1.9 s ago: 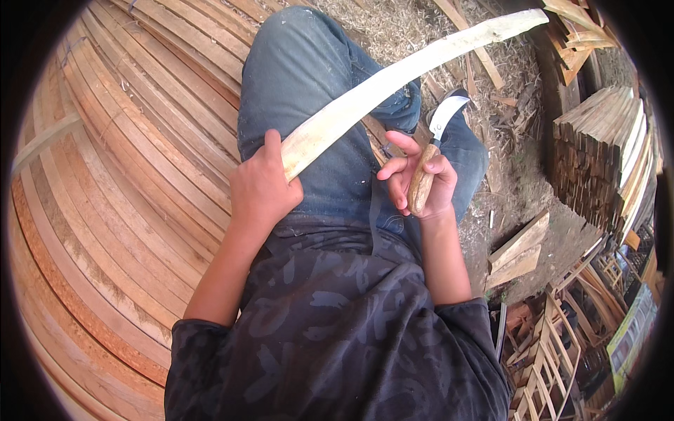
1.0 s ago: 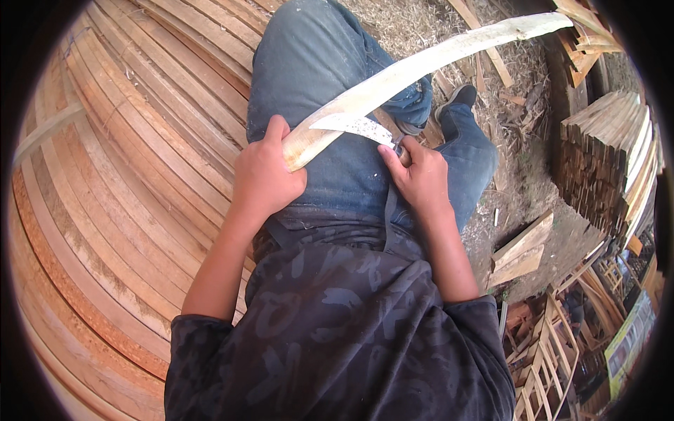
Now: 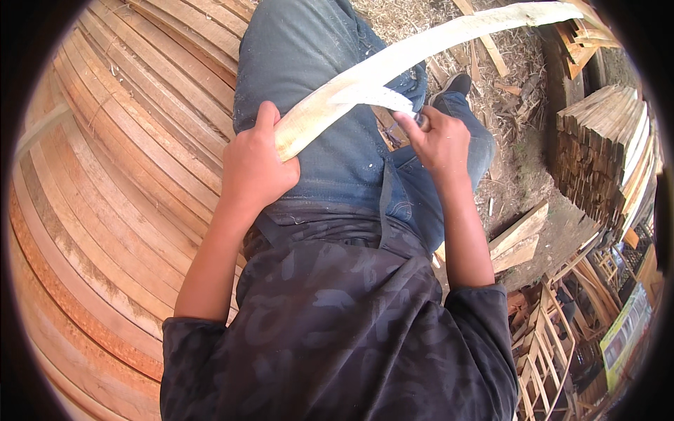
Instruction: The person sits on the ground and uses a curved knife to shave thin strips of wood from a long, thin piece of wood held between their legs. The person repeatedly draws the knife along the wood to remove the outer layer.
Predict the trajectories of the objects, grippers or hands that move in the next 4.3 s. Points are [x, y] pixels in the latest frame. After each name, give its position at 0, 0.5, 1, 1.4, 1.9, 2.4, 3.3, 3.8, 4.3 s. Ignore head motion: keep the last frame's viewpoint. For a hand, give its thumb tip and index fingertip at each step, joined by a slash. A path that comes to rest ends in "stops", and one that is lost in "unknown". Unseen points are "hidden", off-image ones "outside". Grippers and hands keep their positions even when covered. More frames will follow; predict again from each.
long pale wooden slat: [411, 51] [406, 46] [401, 44] [401, 42] [394, 37] [397, 40] [402, 38] [405, 39] [407, 39]
curved knife with wooden handle: [408, 108] [410, 107] [473, 69] [447, 67] [435, 63] [451, 63] [461, 43] [437, 61] [491, 71]
right hand: [398, 110]/[426, 125] [396, 108]/[428, 125] [460, 80]/[473, 113] [429, 72]/[451, 98] [418, 76]/[441, 98] [431, 69]/[451, 95] [442, 54]/[457, 84] [422, 71]/[436, 95] [479, 82]/[474, 107]

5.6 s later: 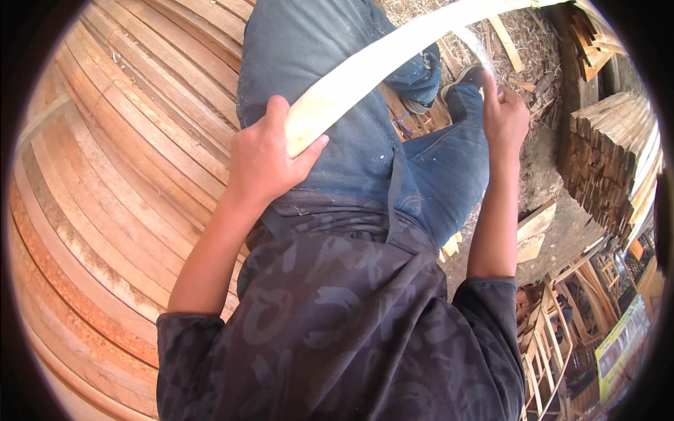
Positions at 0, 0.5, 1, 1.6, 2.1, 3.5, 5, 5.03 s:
long pale wooden slat: [413, 38] [400, 38] [395, 44] [395, 41] [398, 39] [396, 33] [414, 37] [413, 37]
curved knife with wooden handle: [489, 68] [451, 64] [399, 106] [443, 76] [490, 42] [412, 80] [367, 136] [367, 136]
left hand: [324, 137]/[288, 119] [326, 135]/[289, 122] [324, 134]/[286, 116] [323, 135]/[286, 115] [323, 135]/[286, 112] [320, 132]/[285, 111] [296, 174]/[295, 138] [294, 174]/[295, 138]
right hand: [474, 74]/[488, 105] [446, 69]/[464, 98] [388, 113]/[421, 127] [429, 81]/[452, 106] [475, 50]/[483, 84] [403, 81]/[436, 96] [376, 143]/[387, 146] [376, 142]/[387, 145]

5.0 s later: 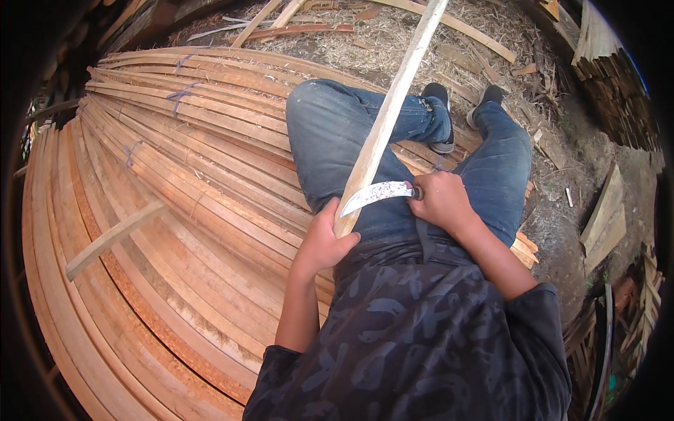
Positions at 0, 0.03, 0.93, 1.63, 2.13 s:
long pale wooden slat: [393, 103] [392, 103] [405, 109] [439, 75] [433, 86]
curved knife with wooden handle: [402, 189] [402, 190] [425, 175] [437, 171] [437, 174]
left hand: [357, 233]/[350, 208] [355, 233]/[349, 209] [379, 234]/[366, 219] [377, 232]/[367, 216] [379, 227]/[368, 209]
right hand: [410, 192]/[421, 191] [410, 191]/[421, 190] [435, 182]/[440, 178] [441, 179]/[447, 178] [446, 178]/[452, 175]

